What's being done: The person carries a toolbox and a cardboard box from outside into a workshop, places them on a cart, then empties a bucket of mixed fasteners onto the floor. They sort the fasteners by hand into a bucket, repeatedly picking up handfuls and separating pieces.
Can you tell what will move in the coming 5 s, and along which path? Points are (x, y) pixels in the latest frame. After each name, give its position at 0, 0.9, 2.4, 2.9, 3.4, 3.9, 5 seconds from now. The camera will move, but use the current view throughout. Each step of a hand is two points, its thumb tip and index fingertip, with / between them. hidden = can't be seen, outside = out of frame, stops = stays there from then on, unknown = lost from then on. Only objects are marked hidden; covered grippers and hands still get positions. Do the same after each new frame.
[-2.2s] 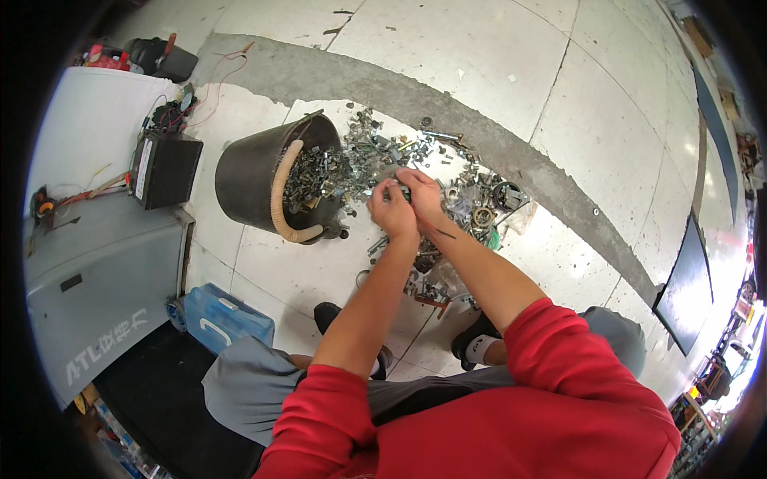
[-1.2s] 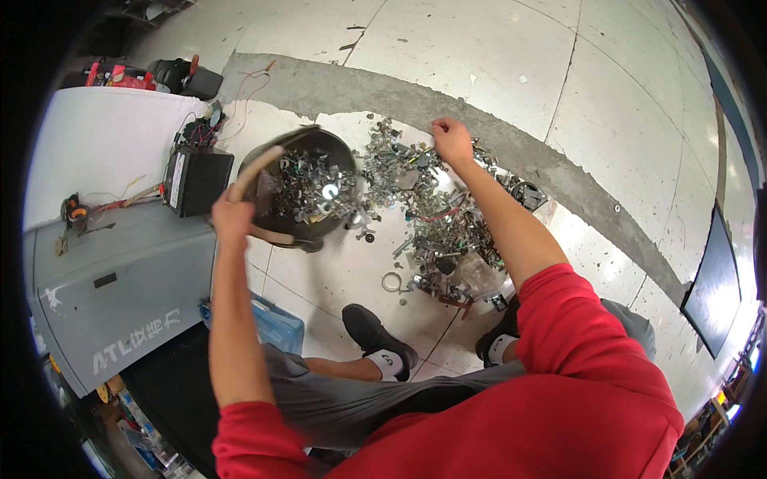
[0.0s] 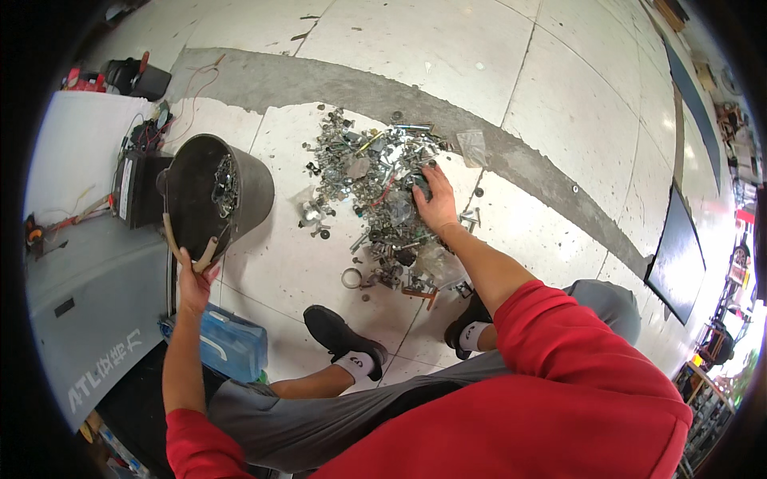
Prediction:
heap of mixed metal fasteners: (386, 198) (396, 196) (267, 270) (400, 181) (355, 161) (342, 163) (134, 310)
small clear plastic bag: (439, 263) (439, 263) (439, 263) (439, 263) (380, 192) (362, 213) (134, 370)
small green plastic piece: (459, 217) (459, 217) (459, 217) (459, 217) (398, 169) hidden hidden
left hand: (186, 249)/(198, 246) (380, 192)/(368, 181) (151, 244)/(143, 243) (438, 263)/(449, 259) (376, 228)/(390, 214) (332, 189)/(328, 182) (84, 332)/(88, 318)
right hand: (418, 187)/(425, 167) (406, 182)/(411, 172) (197, 210)/(196, 186) (461, 191)/(478, 179) (386, 163)/(393, 147) (357, 179)/(361, 168) (83, 322)/(83, 314)

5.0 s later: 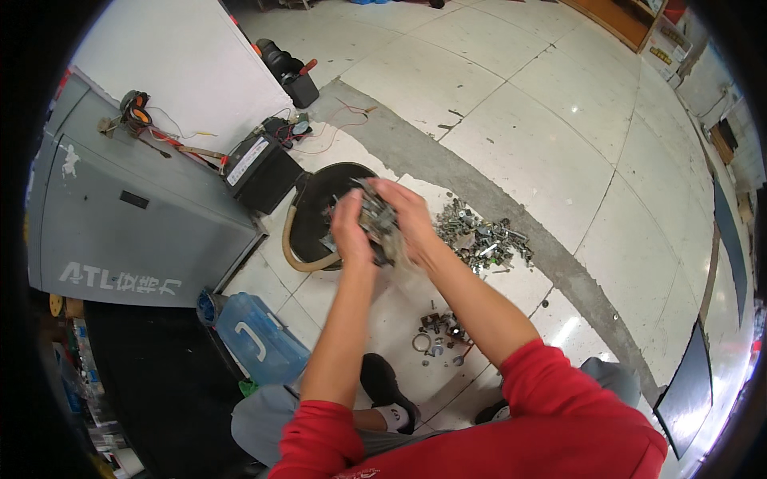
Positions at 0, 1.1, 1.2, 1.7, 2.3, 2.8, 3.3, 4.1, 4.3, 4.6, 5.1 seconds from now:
heap of mixed metal fasteners: (379, 222) (495, 234) (495, 234) (495, 228) (486, 249) (395, 217) (487, 240) (487, 240) (487, 240) (487, 240) (500, 243)
bent copper strip: (465, 351) (479, 294) (482, 281) (462, 335) stops
small clear plastic bag: (394, 251) (340, 221) stops
left hand: (350, 194)/(359, 191) (495, 296)/(506, 293) (507, 289)/(517, 286) (500, 204)/(491, 193) (508, 212)/(509, 213) (440, 191)/(445, 181) (402, 182)/(395, 177) (475, 169)/(459, 163) (506, 186)/(498, 173) (518, 191)/(515, 181) (526, 193)/(525, 181)
right hand: (379, 188)/(370, 184) (513, 298)/(517, 292) (524, 287)/(527, 283) (533, 206)/(539, 198) (518, 218)/(513, 215) (467, 185)/(460, 185) (447, 190)/(444, 179) (568, 212)/(578, 206) (565, 221)/(574, 214) (559, 222)/(569, 213) (545, 222)/(553, 205)

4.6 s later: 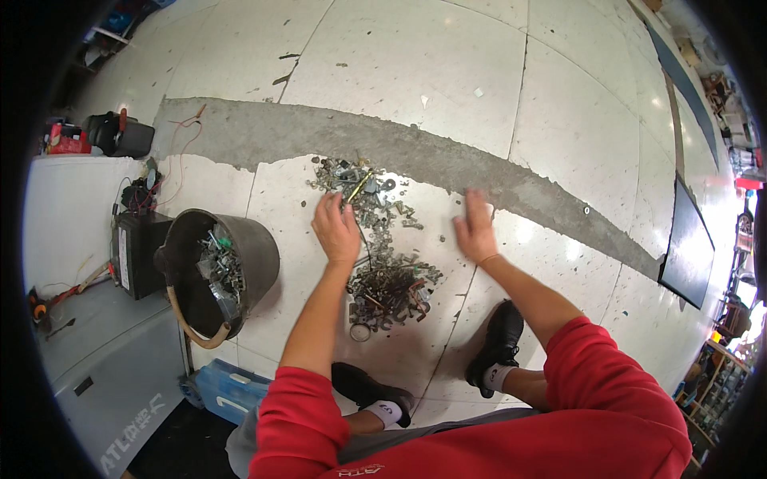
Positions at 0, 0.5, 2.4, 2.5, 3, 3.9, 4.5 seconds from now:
heap of mixed metal fasteners: (383, 254) (386, 255) (366, 323) (331, 345) (164, 399) (361, 360) (361, 360)
large metal ring: (360, 332) (360, 332) hidden hidden (142, 425) hidden hidden
left hand: (349, 206)/(336, 190) (365, 202)/(355, 178) (311, 373)/(321, 364) (269, 412)/(277, 405) (146, 426)/(146, 412) (182, 422)/(178, 415) (306, 414)/(301, 394)
right hand: (455, 218)/(469, 191) (422, 243)/(426, 203) (341, 356)/(336, 357) (290, 402)/(286, 401) (139, 432)/(146, 425) (326, 398)/(329, 387) (338, 381)/(329, 370)

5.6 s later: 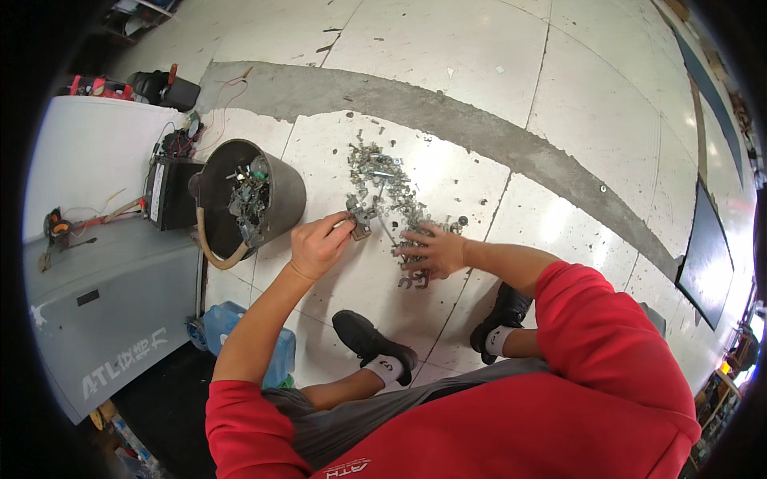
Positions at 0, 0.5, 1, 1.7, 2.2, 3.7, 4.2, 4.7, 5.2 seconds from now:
heap of mixed metal fasteners: (401, 216) (384, 191) (348, 211) (348, 211) (348, 211) (348, 211) (348, 211) (323, 183) (331, 171)
large metal ring: hidden hidden hidden (283, 310) (292, 306) hidden (325, 318) stops
metal latch bracket: (360, 219) (345, 237) (304, 266) (276, 261) (292, 263) (313, 287) stops
bent copper strip: hidden hidden hidden hidden hidden (389, 230) (367, 229) (289, 263) (290, 275)
left hand: (347, 231)/(351, 223) (332, 245)/(336, 240) (289, 268)/(290, 263) (277, 275)/(282, 260) (296, 279)/(299, 269) (365, 248)/(362, 242) (341, 252)/(343, 252) (268, 265)/(269, 267) (326, 199)/(311, 188)
right hand: (431, 281)/(407, 269) (377, 219)/(366, 210) (303, 236)/(294, 242) (300, 241)/(299, 274) (314, 256)/(321, 273) (399, 226)/(395, 219) (410, 181)/(410, 167) (364, 203)/(366, 174) (331, 162)/(321, 152)

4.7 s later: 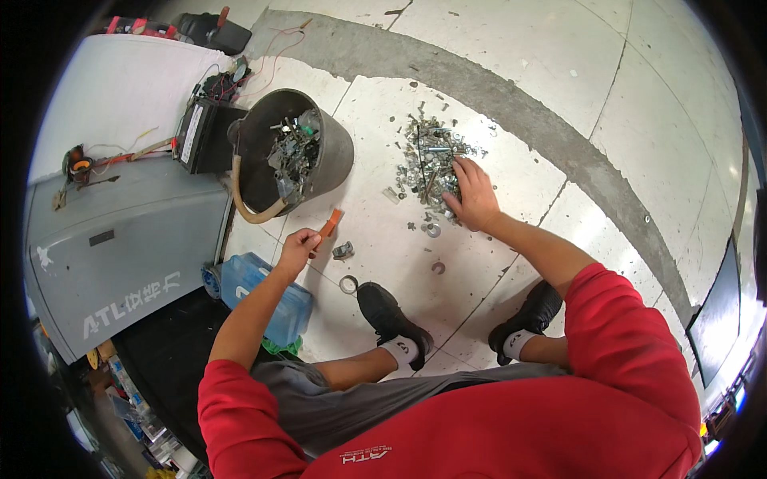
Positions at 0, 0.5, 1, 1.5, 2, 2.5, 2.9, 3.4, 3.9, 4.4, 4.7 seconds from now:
heap of mixed metal fasteners: (431, 168) (418, 146) (435, 138) (392, 162) (195, 237) (419, 230) (438, 157) (421, 125) (438, 173) (287, 151) (428, 213)
left hand: (319, 238)/(319, 240) (397, 174)/(381, 158) (423, 147)/(416, 137) (379, 152)/(385, 146) (180, 234)/(184, 219) (326, 194)/(309, 180) (439, 205)/(442, 176) (412, 124)/(395, 110) (417, 153)/(428, 146) (265, 143)/(274, 131) (279, 144)/(271, 138)
right hand: (447, 191)/(457, 159) (409, 133)/(398, 120) (441, 134)/(435, 120) (406, 145)/(396, 147) (182, 205)/(184, 212) (437, 210)/(438, 172) (447, 187)/(443, 149) (429, 116)/(427, 98) (454, 142)/(441, 145) (292, 104)/(287, 122) (326, 147)/(319, 127)

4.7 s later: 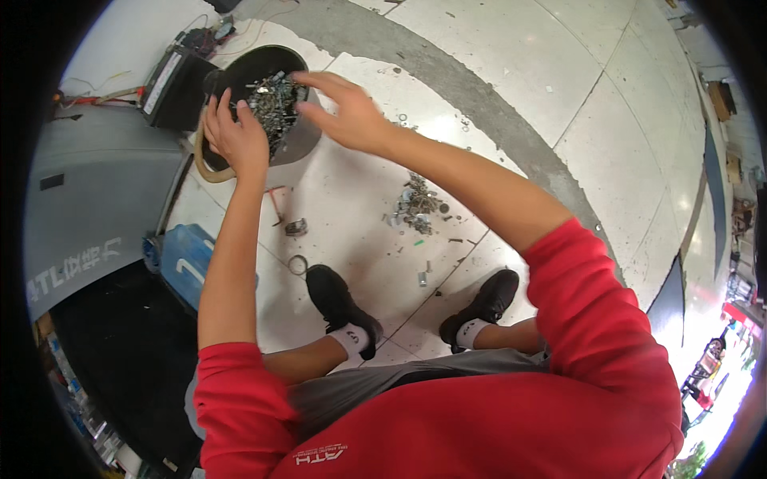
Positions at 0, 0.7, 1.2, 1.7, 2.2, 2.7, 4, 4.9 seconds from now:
heap of mixed metal fasteners: (417, 204) (421, 208) (437, 139) (442, 125) (442, 125) (423, 154) (239, 172) (436, 205)
left hand: (249, 104)/(241, 96) (420, 266)/(442, 256) (422, 183)/(425, 148) (428, 161)/(425, 129) (439, 158)/(424, 123) (396, 152)/(375, 137) (204, 167)/(217, 147) (429, 226)/(442, 209)
right hand: (309, 110)/(305, 86) (438, 231)/(442, 190) (448, 110)/(460, 86) (402, 39)/(397, 23) (425, 84)/(415, 67) (440, 157)/(419, 127) (223, 108)/(227, 135) (447, 221)/(443, 185)

